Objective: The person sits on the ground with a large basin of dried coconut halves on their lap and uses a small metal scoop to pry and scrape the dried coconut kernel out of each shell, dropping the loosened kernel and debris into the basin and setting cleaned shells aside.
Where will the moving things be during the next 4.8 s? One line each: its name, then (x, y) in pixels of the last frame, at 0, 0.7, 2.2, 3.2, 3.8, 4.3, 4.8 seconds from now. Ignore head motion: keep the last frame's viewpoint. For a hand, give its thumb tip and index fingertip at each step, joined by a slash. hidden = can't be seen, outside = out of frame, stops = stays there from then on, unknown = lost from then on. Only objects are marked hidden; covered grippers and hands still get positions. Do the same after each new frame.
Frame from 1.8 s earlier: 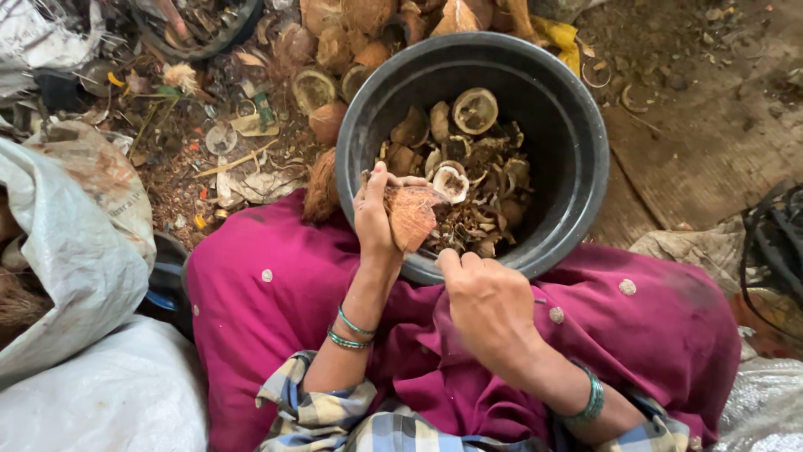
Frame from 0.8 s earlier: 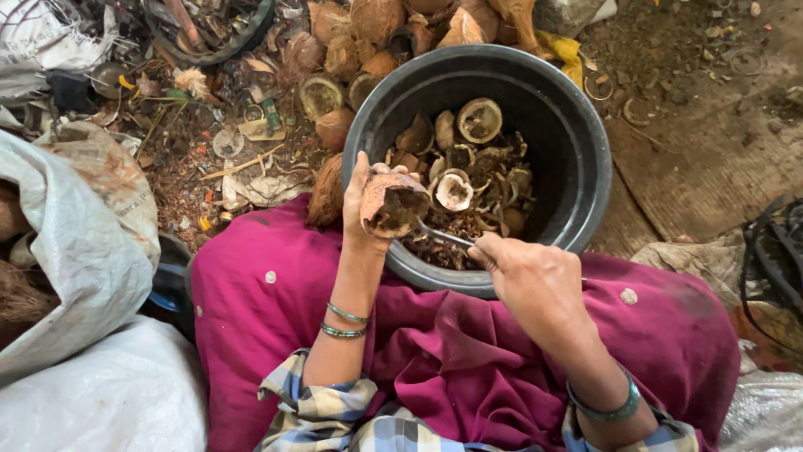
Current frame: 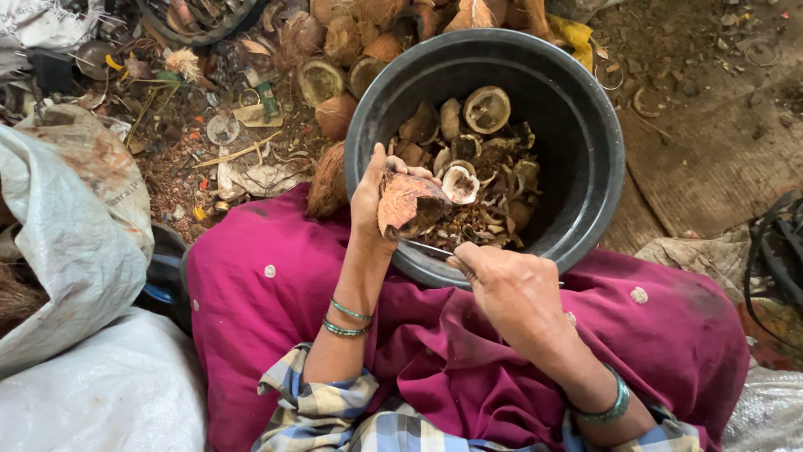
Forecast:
brown coconut shell half: (409, 205) (431, 221) (414, 209) (415, 198) (411, 208) (429, 219) (405, 188)
left hand: (375, 148)/(399, 170) (410, 161)/(427, 183) (378, 149)/(404, 172) (381, 144)/(403, 163) (378, 149)/(403, 173) (408, 160)/(422, 182) (362, 143)/(389, 156)

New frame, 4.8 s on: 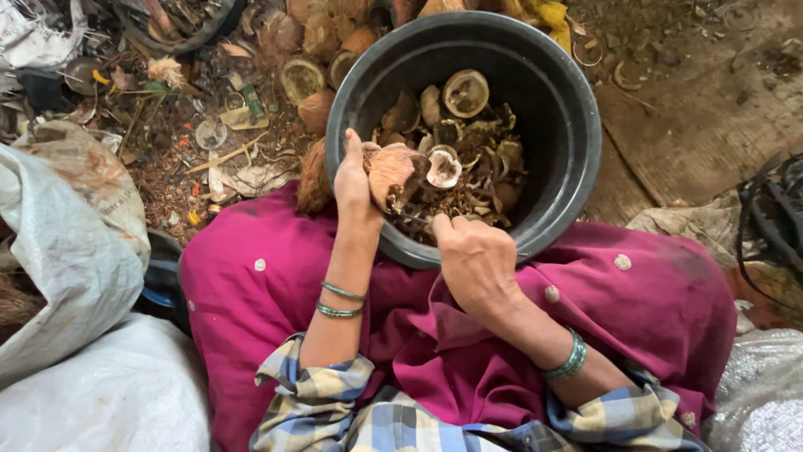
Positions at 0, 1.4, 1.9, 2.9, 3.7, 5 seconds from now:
brown coconut shell half: (393, 176) (399, 177) (395, 184) (404, 184) (403, 205) (390, 192)
small metal scraping tool: (422, 221) (423, 209) (426, 223) hidden (426, 243) (453, 216)
left hand: (346, 133)/(374, 145) (349, 133)/(376, 147) (346, 135)/(379, 151) (358, 134)/(385, 152) (360, 142)/(380, 168) (343, 135)/(361, 161)
right hand: (449, 237)/(447, 237) (445, 226)/(444, 229) (445, 230)/(449, 232) (439, 240)/(437, 242) (451, 253)/(453, 257) (476, 228)/(490, 233)

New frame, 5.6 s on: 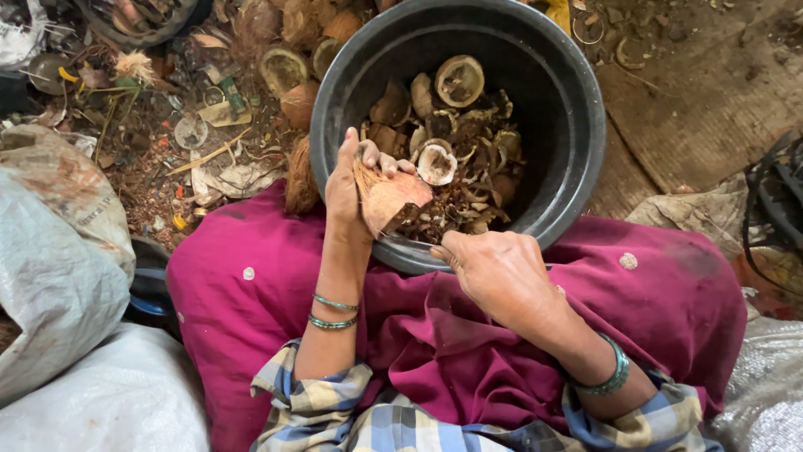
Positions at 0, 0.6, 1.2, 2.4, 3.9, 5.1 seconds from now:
brown coconut shell half: (390, 200) (405, 203) (394, 184) (386, 164) (378, 174) (370, 159)
small metal scraping tool: (420, 245) (427, 226) (434, 208) hidden (418, 217) (422, 175)
left hand: (345, 127)/(365, 159) (359, 136)/(381, 166) (342, 130)/(370, 152) (331, 141)/(350, 145) (332, 115)/(354, 140) (316, 131)/(353, 126)
right hand: (446, 251)/(457, 256) (443, 259)/(443, 261) (459, 219)/(466, 223) (426, 215)/(426, 217) (450, 228)/(447, 228) (441, 191)/(446, 194)

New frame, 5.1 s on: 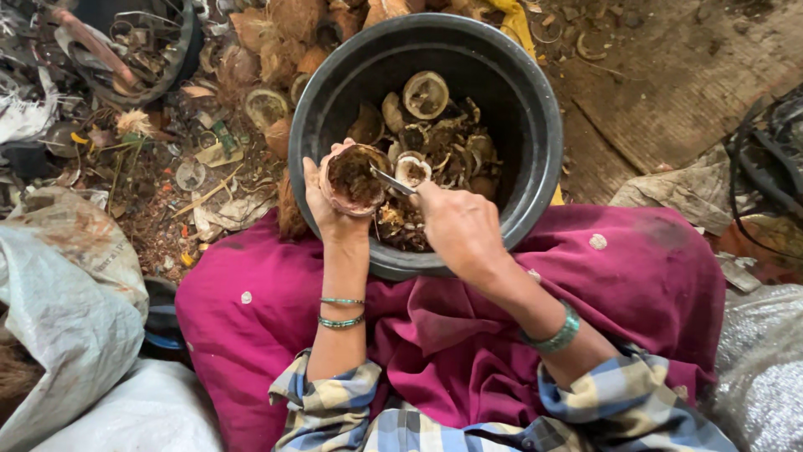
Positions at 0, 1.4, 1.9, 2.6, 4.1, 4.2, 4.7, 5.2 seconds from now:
brown coconut shell half: (355, 178) (363, 208) (361, 199) (357, 185) (369, 190) (368, 189) (352, 203) (375, 203)
small metal scraping tool: (400, 186) (392, 244) (372, 233) (403, 196) (399, 200) (400, 198) (383, 237) (392, 226)
left hand: (302, 159)/(334, 149) (310, 158)/(338, 178) (316, 161)/(342, 176) (283, 165)/(320, 170) (281, 166)/(323, 179) (282, 166)/(324, 180) (289, 161)/(319, 182) (293, 162)/(333, 179)
right hand: (420, 199)/(426, 201) (429, 262)/(417, 243) (397, 256)/(395, 234) (419, 205)/(415, 211) (408, 217)/(407, 212) (403, 213)/(409, 215) (414, 243)/(411, 243) (417, 243)/(414, 239)

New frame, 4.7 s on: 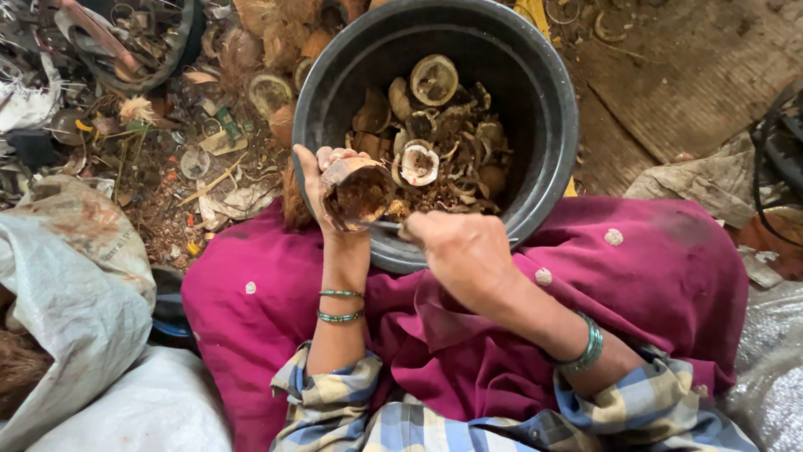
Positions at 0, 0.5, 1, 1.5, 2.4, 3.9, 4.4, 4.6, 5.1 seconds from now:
brown coconut shell half: (358, 192) (381, 192) (357, 177) (367, 177) (390, 186) (376, 206) (367, 186) stops
small metal scraping tool: (389, 227) (399, 216) (416, 189) (419, 188) (420, 144) (403, 229) (390, 226) (391, 221) (404, 209)
left hand: (293, 148)/(324, 171) (297, 150)/(337, 168) (289, 158)/(327, 155) (279, 165)/(326, 164) (336, 134)/(382, 133) (350, 151)/(359, 164) (322, 154)/(338, 153) (313, 158)/(330, 160) (306, 152)/(328, 155)
right hand: (420, 234)/(418, 234) (424, 234)/(421, 230) (433, 199)/(443, 201) (432, 195)/(432, 194) (428, 173)/(427, 150) (431, 254)/(415, 235) (418, 234)/(410, 231) (420, 230)/(411, 224) (418, 217)/(414, 216)

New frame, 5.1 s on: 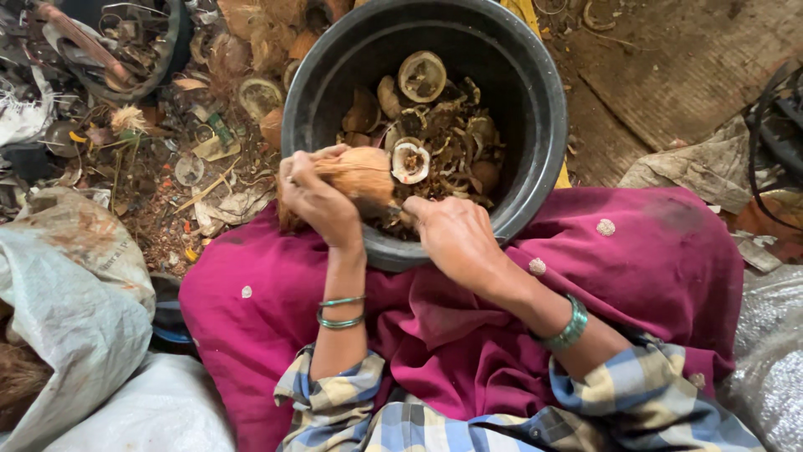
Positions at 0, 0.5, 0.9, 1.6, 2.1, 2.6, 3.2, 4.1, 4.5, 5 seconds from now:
brown coconut shell half: (360, 180) (353, 193) (355, 199) (366, 190) (358, 184) (350, 205) (353, 207) (350, 180) (347, 193) (347, 201)
small metal scraping tool: (398, 207) (402, 215) (383, 238) (387, 227) (417, 191) (382, 248) (373, 244) (391, 192) (393, 215) (370, 246)
left hand: (297, 154)/(320, 157) (319, 148)/(331, 158) (320, 150)/(333, 159) (315, 147)/(341, 157) (303, 145)/(333, 150) (312, 154)/(322, 171) (320, 156)/(328, 170) (290, 156)/(312, 156) (305, 152)/(318, 161) (308, 164)/(321, 165)
right hand: (412, 215)/(408, 213) (431, 222)/(426, 221) (418, 248)/(411, 246) (418, 242)/(412, 237) (438, 202)/(439, 202) (413, 259)/(411, 256) (399, 263)/(398, 261) (401, 200)/(411, 216) (412, 223)/(420, 223) (403, 260)/(401, 254)

